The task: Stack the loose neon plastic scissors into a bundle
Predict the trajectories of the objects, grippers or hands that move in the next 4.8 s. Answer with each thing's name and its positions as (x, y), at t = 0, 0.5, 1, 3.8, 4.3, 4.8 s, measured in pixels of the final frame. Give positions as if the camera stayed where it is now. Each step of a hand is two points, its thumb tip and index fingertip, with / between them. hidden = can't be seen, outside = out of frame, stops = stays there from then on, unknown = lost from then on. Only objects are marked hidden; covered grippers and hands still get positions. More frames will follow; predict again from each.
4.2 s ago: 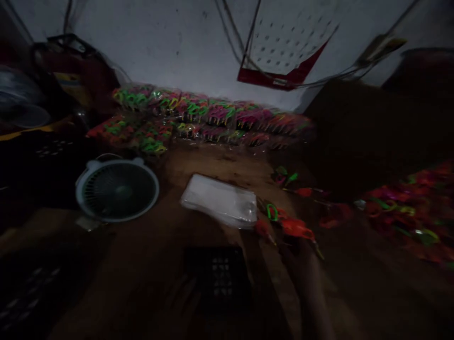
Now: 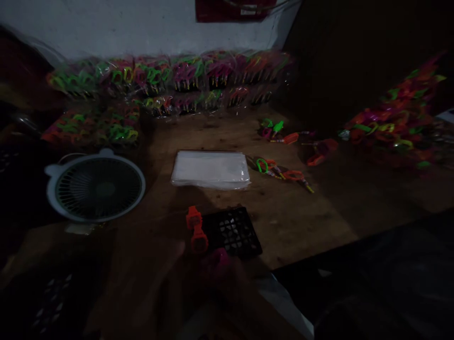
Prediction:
bundle of neon plastic scissors: (196, 230) (198, 236) (195, 211) (200, 208) stops
green plastic scissors: (264, 165) (264, 165) (257, 167) (209, 190) (210, 186) (213, 184)
orange plastic scissors: (277, 171) (277, 171) (269, 164) (214, 214) (215, 210) (211, 212)
right hand: (200, 265)/(203, 270) (209, 244)/(202, 241) (265, 174)/(261, 169) (201, 223)/(199, 217) (203, 221)/(203, 217) (202, 220)/(197, 218)

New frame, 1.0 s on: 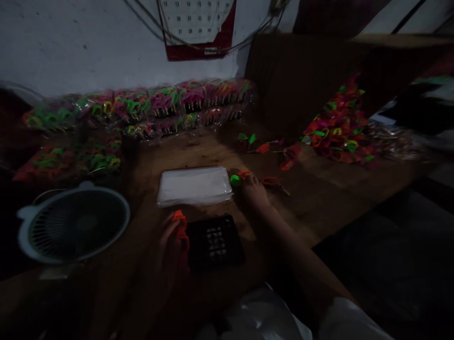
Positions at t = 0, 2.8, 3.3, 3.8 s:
bundle of neon plastic scissors: (181, 232) (187, 228) stops
green plastic scissors: (236, 179) (190, 210) (189, 206) (191, 204)
orange plastic scissors: (245, 176) (199, 232) (199, 228) (196, 230)
left hand: (174, 240)/(176, 220) (185, 234)/(185, 226) (192, 236)/(185, 220) (195, 236)/(181, 215)
right hand: (244, 185)/(240, 180) (189, 243)/(186, 237) (190, 241)/(190, 237) (189, 240)/(184, 238)

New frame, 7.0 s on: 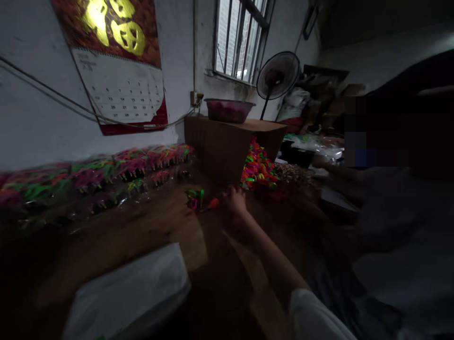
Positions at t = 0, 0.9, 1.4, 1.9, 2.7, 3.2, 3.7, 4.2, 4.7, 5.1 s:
orange plastic scissors: hidden hidden hidden (215, 327) (215, 327) (215, 327) (215, 327) (215, 327) (215, 327) (217, 313)
pink plastic scissors: hidden hidden (200, 275) (197, 282) (197, 282) (197, 282) (197, 282) (197, 282) (197, 282) (203, 299)
green plastic scissors: hidden (186, 206) (185, 244) (214, 250) stops

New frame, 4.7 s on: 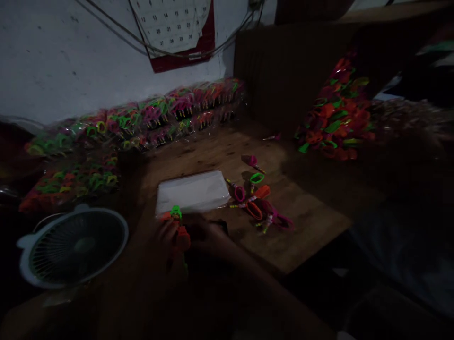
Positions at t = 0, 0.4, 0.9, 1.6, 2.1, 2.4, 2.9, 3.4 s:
green plastic scissors: (176, 212) (176, 211) (176, 211) (176, 210) (176, 210) (172, 210) (170, 213) (167, 212)
orange plastic scissors: (183, 239) (180, 238) (181, 236) (183, 234) (177, 237) (171, 237) (177, 248) hidden
orange plastic scissors: (254, 210) (256, 206) (225, 201) (189, 211) (187, 218) (179, 219) (178, 221) (164, 229)
pink plastic scissors: (239, 194) (242, 205) (245, 204) (250, 201) stops
left hand: (185, 249)/(181, 227) (186, 248)/(182, 229) (180, 244)/(181, 224) (185, 248)/(181, 229) (180, 238)/(179, 216) (178, 239)/(177, 218) (182, 242)/(176, 223) (177, 247)/(171, 225)
right hand: (192, 236)/(188, 228) (246, 217)/(244, 212) (229, 215)/(247, 187) (186, 229)/(182, 225) (187, 232)/(184, 230) (181, 233)/(178, 236) (177, 229)/(174, 228) (228, 206)/(230, 202)

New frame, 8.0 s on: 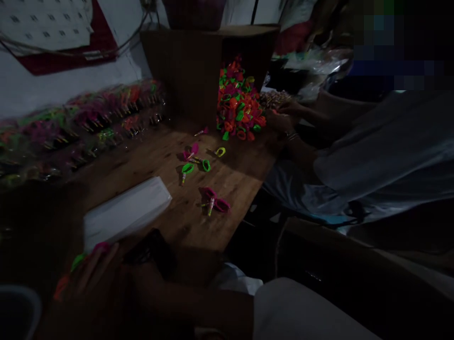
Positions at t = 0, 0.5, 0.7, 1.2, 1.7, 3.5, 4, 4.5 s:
bundle of neon plastic scissors: hidden (99, 274) (94, 278) (83, 285) (82, 284) (72, 286) (65, 289) (66, 278)
green plastic scissors: hidden hidden hidden (65, 271) (66, 271) (53, 278) (48, 279) (52, 273)
pink plastic scissors: hidden (93, 250) (89, 256) (92, 254) (92, 253) (81, 259) (77, 261) (81, 256)
pink plastic scissors: (209, 195) (209, 195) (209, 195) (207, 188) (150, 249) hidden hidden hidden
green plastic scissors: (188, 169) (188, 169) (188, 169) (188, 169) (188, 169) (181, 167) (143, 268) (120, 280)
right hand: (104, 287)/(112, 281) (114, 292)/(109, 292) (166, 235)/(164, 226) (207, 200)/(211, 189) (128, 291)/(130, 287) (179, 181)/(183, 165) (129, 296)/(129, 291) (166, 236)/(164, 226)

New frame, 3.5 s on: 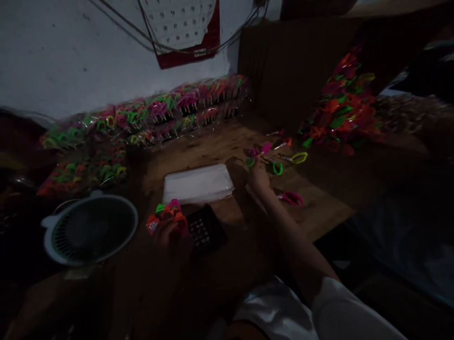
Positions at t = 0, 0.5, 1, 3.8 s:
green plastic scissors: (160, 208) (160, 207) (166, 204) (170, 200)
pink plastic scissors: (175, 204) (174, 204) (181, 201) (184, 201)
green plastic scissors: (250, 161) (202, 235) (192, 234) hidden
green plastic scissors: (277, 168) (277, 168) (277, 168) (243, 205)
yellow plastic scissors: (299, 158) (299, 158) (299, 158) (258, 214)
left hand: (182, 233)/(176, 223) (183, 238)/(182, 219) (202, 240)/(196, 220) (204, 239)/(200, 220)
right hand: (250, 173)/(258, 159) (197, 250)/(195, 246) (230, 219)/(228, 209) (252, 192)/(238, 191)

